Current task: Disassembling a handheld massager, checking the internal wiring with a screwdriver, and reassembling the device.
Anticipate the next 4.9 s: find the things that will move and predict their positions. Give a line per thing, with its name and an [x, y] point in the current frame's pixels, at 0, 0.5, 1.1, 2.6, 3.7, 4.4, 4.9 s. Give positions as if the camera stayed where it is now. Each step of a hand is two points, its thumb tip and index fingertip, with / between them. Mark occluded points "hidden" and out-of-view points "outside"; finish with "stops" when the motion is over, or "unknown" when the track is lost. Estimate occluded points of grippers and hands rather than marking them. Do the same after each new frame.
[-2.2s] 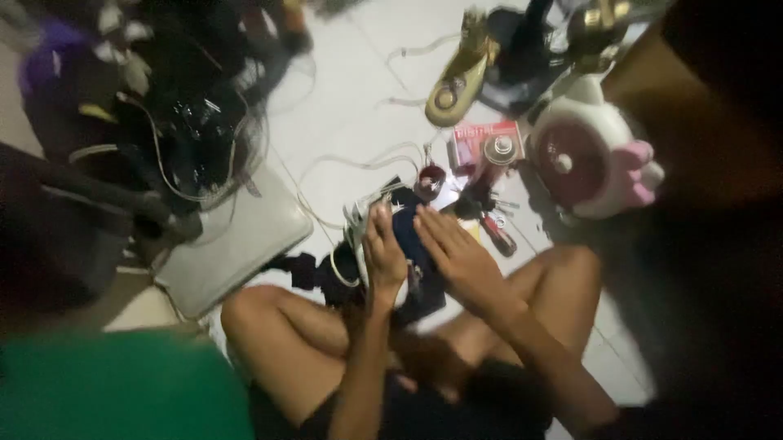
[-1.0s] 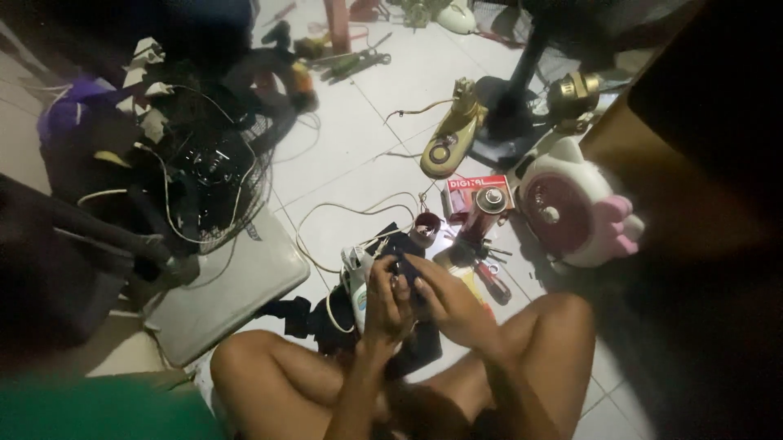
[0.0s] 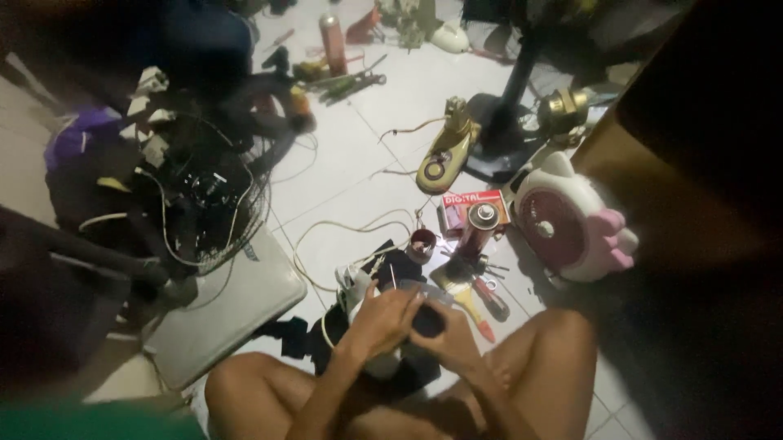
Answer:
dark blue cloth: [427, 321] [434, 311] [442, 299] [401, 287] [386, 283] [399, 314] [385, 299]
small white plastic bracket: hidden hidden hidden [392, 328] [427, 270] [423, 285] [417, 283]
left hand: [418, 297]/[421, 290] [458, 312]/[445, 257] [435, 315]/[424, 272] [372, 271]/[372, 267] [409, 319]/[418, 290] [412, 337]/[411, 325] [404, 307]/[399, 312]
right hand: [409, 334]/[413, 301] [396, 336]/[402, 298] [428, 317]/[434, 279] [403, 314]/[406, 304] [440, 281]/[428, 239] [440, 290]/[432, 251] [413, 304]/[422, 266]

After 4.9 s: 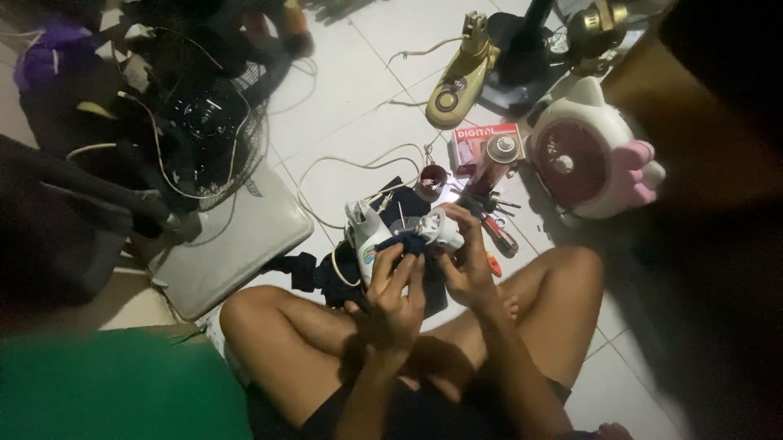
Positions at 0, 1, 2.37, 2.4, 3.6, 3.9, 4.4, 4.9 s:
dark blue cloth: [404, 246] [395, 269] [411, 242] [411, 244] [445, 258] [462, 237] [465, 257] [404, 240]
small white plastic bracket: [438, 230] [424, 258] [415, 259] [415, 261] [397, 250] [385, 246] [396, 244] [392, 269]
left hand: [423, 255]/[418, 259] [407, 280]/[403, 276] [412, 247]/[413, 247] [414, 249]/[414, 248] [361, 243]/[388, 226] [346, 236]/[369, 225] [366, 217]/[357, 211] [403, 253]/[395, 252]
right hand: [432, 251]/[444, 212] [433, 259]/[442, 263] [409, 262]/[424, 261] [410, 264]/[428, 264] [427, 274]/[428, 245] [479, 239]/[472, 229] [449, 271]/[457, 241] [402, 243]/[397, 230]

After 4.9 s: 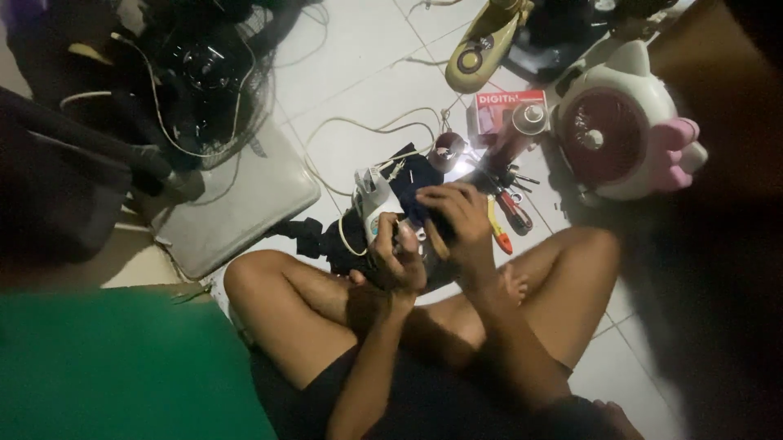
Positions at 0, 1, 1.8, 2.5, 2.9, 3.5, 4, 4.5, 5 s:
dark blue cloth: [422, 208] [458, 241] [472, 216] [430, 249] [431, 248] [478, 192] [416, 237] [432, 240] [506, 234]
small white plastic bracket: [406, 237] [424, 246] [411, 223] [406, 242] [406, 250] [427, 218] [421, 220] [415, 221] [397, 236]
left hand: [418, 221]/[410, 220] [432, 241]/[418, 227] [392, 220]/[401, 213] [409, 231]/[411, 233] [404, 237]/[409, 236] [401, 198]/[414, 203] [415, 200]/[408, 198] [404, 197]/[428, 204] [408, 232]/[403, 203]
right hand: [419, 212]/[415, 197] [457, 251]/[450, 238] [462, 220]/[459, 197] [433, 227]/[437, 254] [430, 228]/[439, 265] [478, 222]/[474, 180] [429, 261]/[409, 219] [436, 273]/[419, 266] [504, 222]/[496, 201]

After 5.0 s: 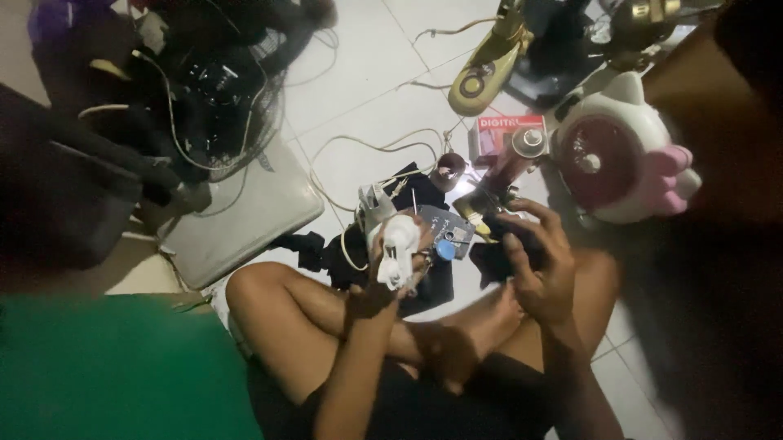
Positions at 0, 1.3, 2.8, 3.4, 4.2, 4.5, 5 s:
dark blue cloth: [504, 247] [436, 244] [461, 259] [494, 236] [464, 256] [475, 255] [478, 252]
small white plastic bracket: [398, 249] [408, 223] [413, 242] [448, 218] [410, 256] [438, 231] [451, 236]
left hand: [408, 246]/[403, 218] [381, 200]/[388, 205] [386, 219]/[400, 203] [426, 196]/[434, 186] [417, 244]/[397, 226] [444, 214]/[425, 204] [448, 219]/[438, 207]
right hand: [502, 235]/[494, 215] [432, 250]/[434, 216] [432, 264]/[438, 233] [461, 231]/[493, 181] [471, 260]/[464, 247] [482, 246]/[481, 239] [481, 242]/[482, 239]

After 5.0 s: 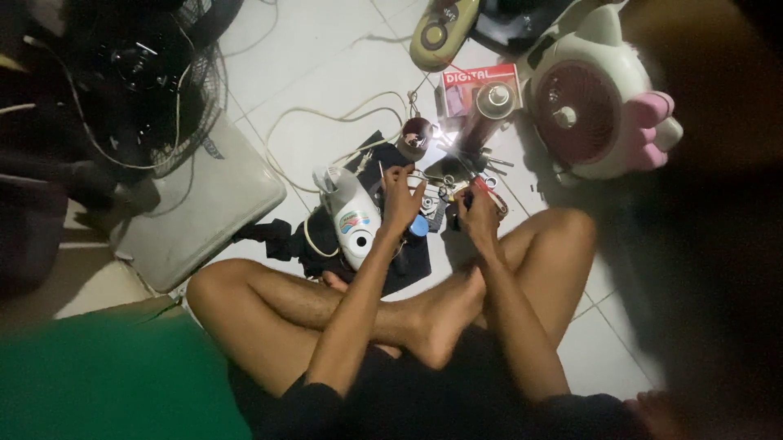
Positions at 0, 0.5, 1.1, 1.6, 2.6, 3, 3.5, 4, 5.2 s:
dark blue cloth: [456, 213] [454, 213] [431, 229] [439, 222] [435, 224] [435, 224] [436, 225] [438, 223] hidden
white appliance housing with sticker: [351, 220] [357, 225] [352, 228] [356, 220] [355, 218] [347, 212] [338, 209] [324, 201] [314, 221]
wired grey plate with blue timer: [417, 222] [417, 222] [411, 228] [414, 221] [413, 224] [415, 224] [415, 224] [419, 222] [382, 188]
left hand: [422, 181]/[411, 167] [357, 223]/[362, 213] [346, 230]/[343, 215] [355, 231]/[336, 213] [372, 235]/[340, 218] [366, 229]/[331, 217] [361, 229]/[322, 217] [344, 211]/[304, 208] [333, 234]/[311, 219]
right hand: [460, 202]/[460, 199] [453, 205]/[453, 202] [419, 241]/[412, 210] [422, 237]/[417, 206] [421, 241]/[418, 212] [422, 241]/[419, 212] [423, 240]/[420, 212] [427, 241]/[422, 212] [397, 201]/[405, 192]

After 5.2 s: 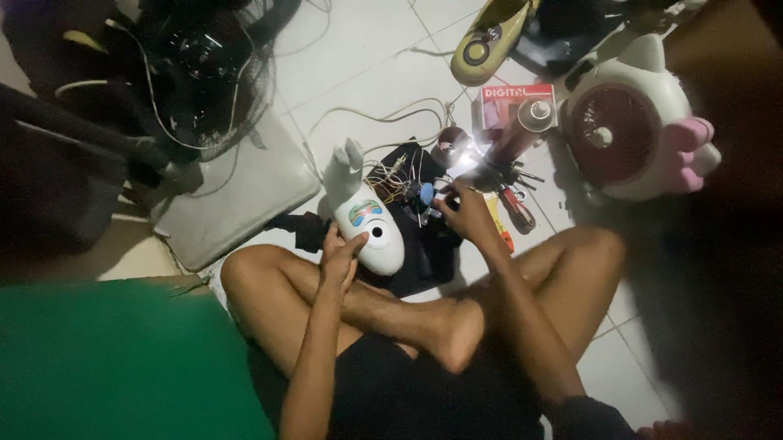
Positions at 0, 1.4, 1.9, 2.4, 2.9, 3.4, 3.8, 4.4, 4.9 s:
white appliance housing with sticker: [363, 216] [409, 229] [411, 230] [409, 223] [400, 210] [400, 216] [412, 249] [426, 264] [425, 262]
left hand: [373, 233]/[352, 218] [409, 255]/[394, 218] [411, 259]/[397, 214] [430, 221]/[398, 185] [432, 211]/[404, 191] [432, 203]/[397, 178] [427, 220]/[380, 179] [408, 239]/[396, 204] [401, 237]/[384, 208]
right hand: [436, 208]/[443, 200] [442, 224]/[427, 221] [434, 235]/[430, 227] [433, 249]/[430, 230] [423, 254]/[418, 227] [427, 254]/[418, 230] [443, 260]/[427, 244] [459, 263]/[436, 249] [458, 262]/[435, 249]

